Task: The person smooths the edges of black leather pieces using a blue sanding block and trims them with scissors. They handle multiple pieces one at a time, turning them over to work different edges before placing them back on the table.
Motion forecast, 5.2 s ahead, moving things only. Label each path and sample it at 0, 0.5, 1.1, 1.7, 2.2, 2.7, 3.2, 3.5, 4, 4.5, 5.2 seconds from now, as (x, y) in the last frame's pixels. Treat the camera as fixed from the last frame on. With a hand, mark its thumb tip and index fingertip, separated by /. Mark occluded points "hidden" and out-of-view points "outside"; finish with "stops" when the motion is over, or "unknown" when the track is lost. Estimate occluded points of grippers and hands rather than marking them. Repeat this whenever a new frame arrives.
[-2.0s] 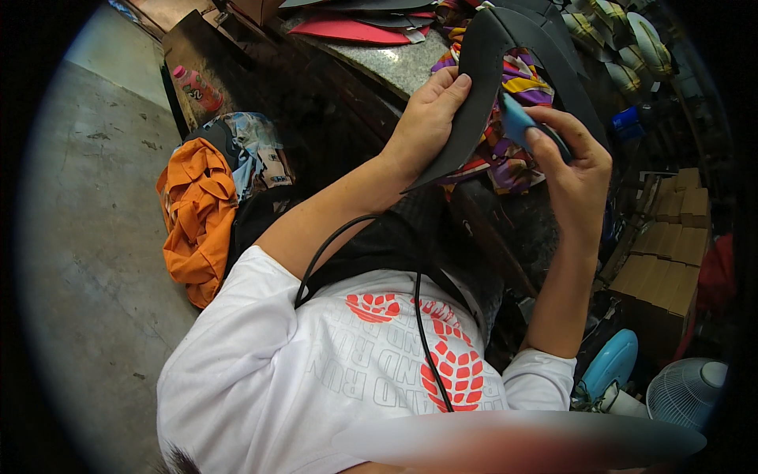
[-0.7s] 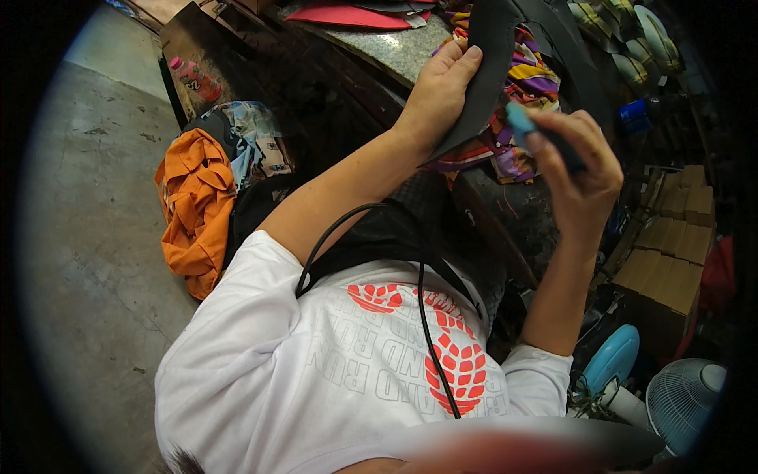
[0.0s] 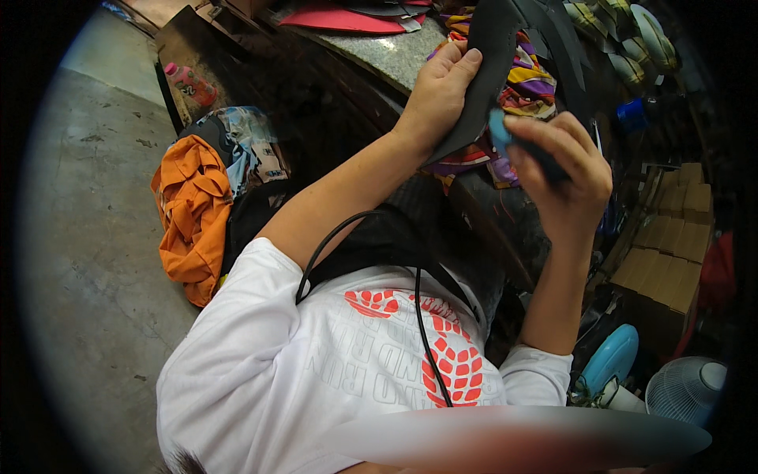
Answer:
blue sponge strip with blackened tip: (509, 136) (501, 154) (545, 85) (554, 77) (540, 94) (531, 147) (553, 208) (568, 207) (550, 191) (597, 78) (474, 185)
black U-shaped leather piece: (489, 65) (490, 65) (504, 57) (491, 86) (475, 85) (478, 87) (474, 79) (486, 62) (488, 90) (482, 111) (465, 68)
left hand: (476, 48)/(488, 52) (474, 48)/(485, 56) (483, 66)/(503, 75) (480, 57)/(490, 57) (462, 51)/(476, 52) (462, 45)/(477, 45) (459, 43)/(471, 48) (476, 56)/(486, 70) (473, 58)/(478, 60) (476, 79)/(481, 75) (447, 55)/(455, 51)
right hand: (511, 148)/(514, 119) (513, 174)/(514, 140) (539, 93)/(553, 83) (578, 27)/(587, 21) (552, 65)/(558, 51) (536, 149)/(535, 119) (562, 204)/(576, 167) (596, 150)/(605, 134) (566, 170)/(581, 155) (588, 101)/(607, 91) (501, 232)/(512, 208)

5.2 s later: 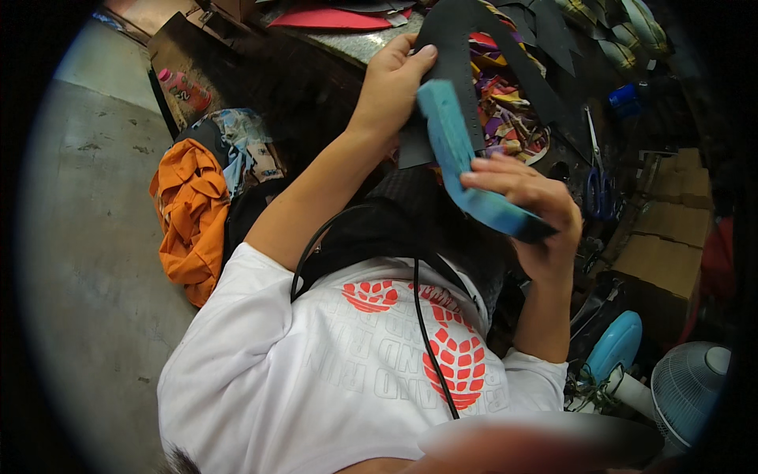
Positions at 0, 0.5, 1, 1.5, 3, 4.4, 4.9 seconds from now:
blue sponge strip with blackened tip: (464, 172) (506, 111) (546, 148) (548, 156) (591, 205) (599, 184) (576, 178)
black U-shaped leather piece: (452, 59) (421, 73) outside hidden hidden hidden hidden
black U-shaped leather piece: hidden hidden hidden hidden (462, 53) (469, 98) (475, 96)
left hand: (433, 47)/(442, 43) (406, 30)/(414, 14) unknown
right hand: (494, 218)/(503, 192) (516, 152)/(519, 123) (556, 179)/(581, 176) (562, 186)/(588, 183) (630, 193)/(620, 158) (599, 186)/(602, 170) (588, 182)/(590, 170)

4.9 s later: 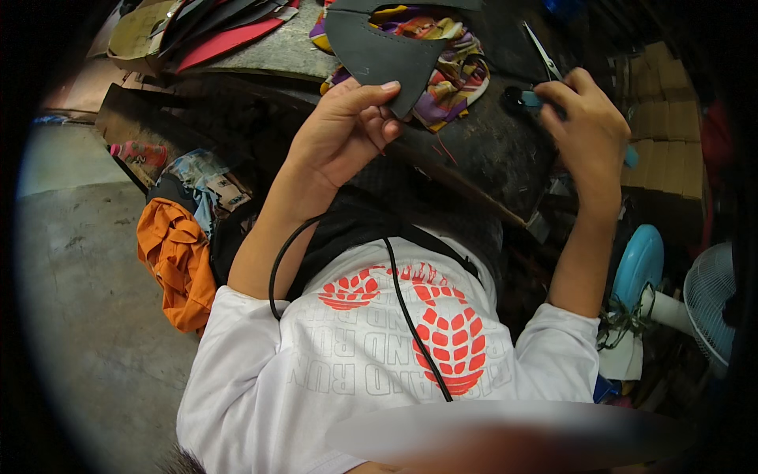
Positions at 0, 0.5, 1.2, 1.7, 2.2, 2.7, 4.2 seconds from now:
blue sponge strip with blackened tip: (535, 101) (467, 80) (469, 84) (517, 136) (483, 117) (509, 113) (459, 16)
black U-shaped leather piece: (381, 53) (381, 51) (386, 51) (392, 57) (378, 63) (412, 90) (415, 97)
left hand: (392, 85)/(397, 76) (404, 80)/(409, 77) (402, 78)/(410, 71) (405, 81)/(400, 70) (391, 78)/(396, 74) outside outside
right hand: (551, 101)/(549, 87) (477, 92)/(475, 69) (474, 93)/(476, 69) (548, 78)/(544, 59) (504, 79)/(516, 75) (541, 87)/(553, 77) (462, 20)/(457, 1)

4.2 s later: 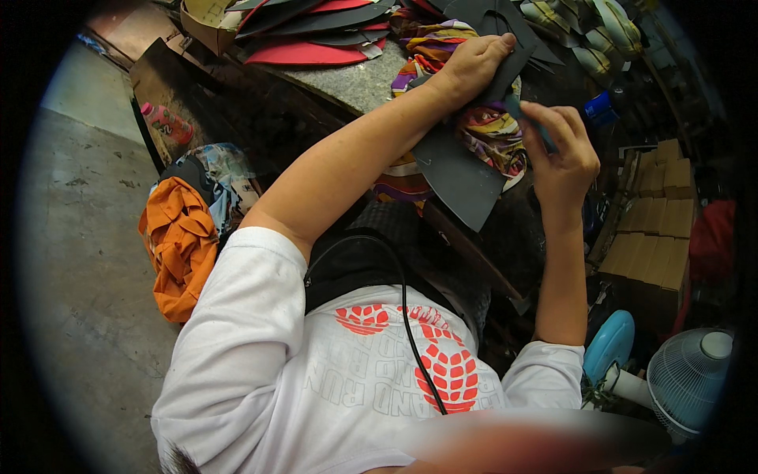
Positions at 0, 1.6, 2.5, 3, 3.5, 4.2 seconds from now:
blue sponge strip with blackened tip: (521, 115) (563, 98) (537, 128) (586, 201) (550, 193) (586, 198)
black U-shaped leather piece: (456, 168) (459, 173) (458, 162) (427, 162) (409, 174) (425, 179)
left hand: (512, 36)/(511, 64) (518, 45)/(517, 70) (510, 45)/(514, 55) (481, 72)/(496, 52) (407, 82)/(416, 50) (437, 63)/(438, 60)
right hand: (521, 118)/(525, 103) (554, 99)/(558, 86) (563, 98)/(575, 96) (594, 205)/(594, 188) (559, 196)/(561, 188) (589, 200)/(589, 186)

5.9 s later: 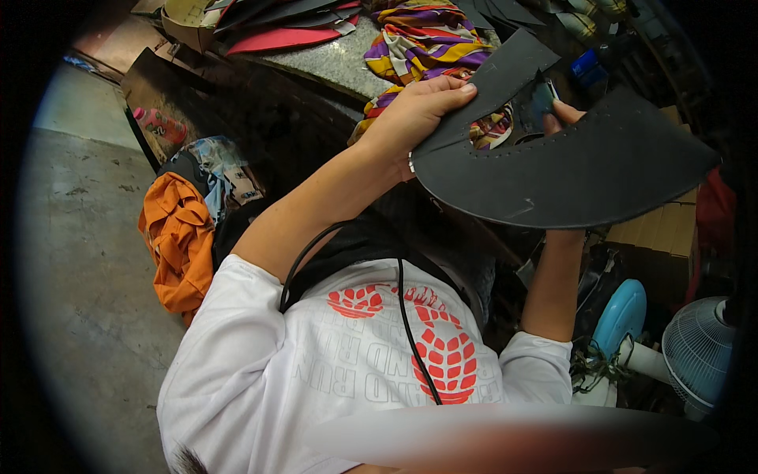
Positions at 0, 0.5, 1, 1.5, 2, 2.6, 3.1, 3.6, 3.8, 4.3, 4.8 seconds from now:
blue sponge strip with blackened tip: (544, 100) (525, 117) (489, 138) (519, 167) (484, 143) (495, 131) (536, 145) (495, 134) (467, 100) (457, 120) (465, 125)
black U-shaped leather piece: (545, 172) (549, 175) (537, 217) (510, 214) (499, 214) (491, 173) (446, 139) (414, 98) (418, 76) (424, 97) (424, 105)
left hand: (471, 85)/(478, 92) (480, 77)/(485, 84) (497, 57)/(501, 59) (495, 44)/(504, 45) (502, 45)/(509, 43) (484, 29)/(485, 28) (403, 100)/(371, 94) (389, 49)/(404, 55) (405, 59)/(418, 73) (417, 46)/(432, 60) (416, 40)/(432, 53)
right hand: (542, 125)/(552, 110) (518, 138)/(531, 116) (490, 160)/(490, 134) (499, 167)/(494, 138) (502, 153)/(494, 129) (505, 149)/(505, 129) (537, 146)/(541, 129) (502, 132)/(504, 112) (474, 107)/(476, 87) (460, 125)/(456, 103) (472, 119)/(465, 98)

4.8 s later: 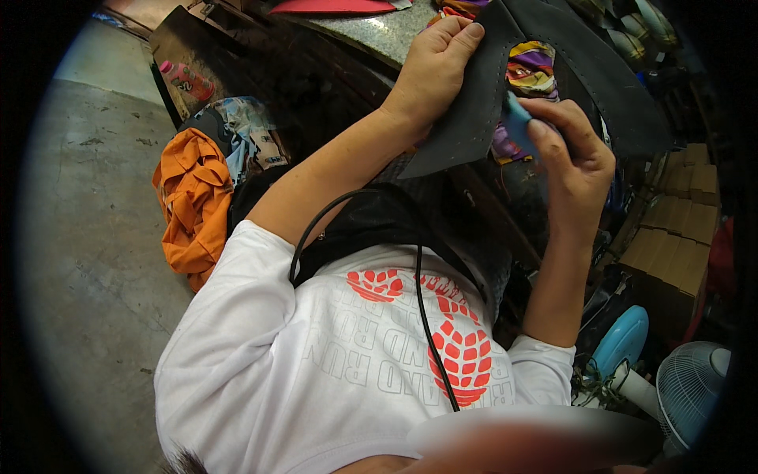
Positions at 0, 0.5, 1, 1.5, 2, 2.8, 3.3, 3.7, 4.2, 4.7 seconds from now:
blue sponge strip with blackened tip: (520, 123) (528, 149) (540, 122) (516, 116) (513, 144) (600, 92) (518, 73) (469, 71) (482, 82) (496, 115)
black U-shaped leather piece: (476, 95) (477, 92) (479, 68) (489, 80) (477, 88) (428, 107) (434, 110) (432, 116) (449, 93) (376, 11)
left hand: (479, 28)/(492, 44) (468, 22)/(484, 34) (480, 33)/(493, 48) (487, 32)/(499, 50) (475, 25)/(487, 37) (425, 44)/(420, 32) (430, 45)/(423, 29) (428, 40)/(423, 27) (450, 20)/(445, 7) outside
right hand: (529, 119)/(524, 96) (536, 148)/(536, 120) (534, 137)/(538, 106) (522, 124)/(521, 98) (513, 156)/(518, 122) (597, 108)/(624, 91) (515, 83)/(523, 61) (475, 89)/(475, 63) (488, 121)/(475, 83) (499, 154)/(496, 125)

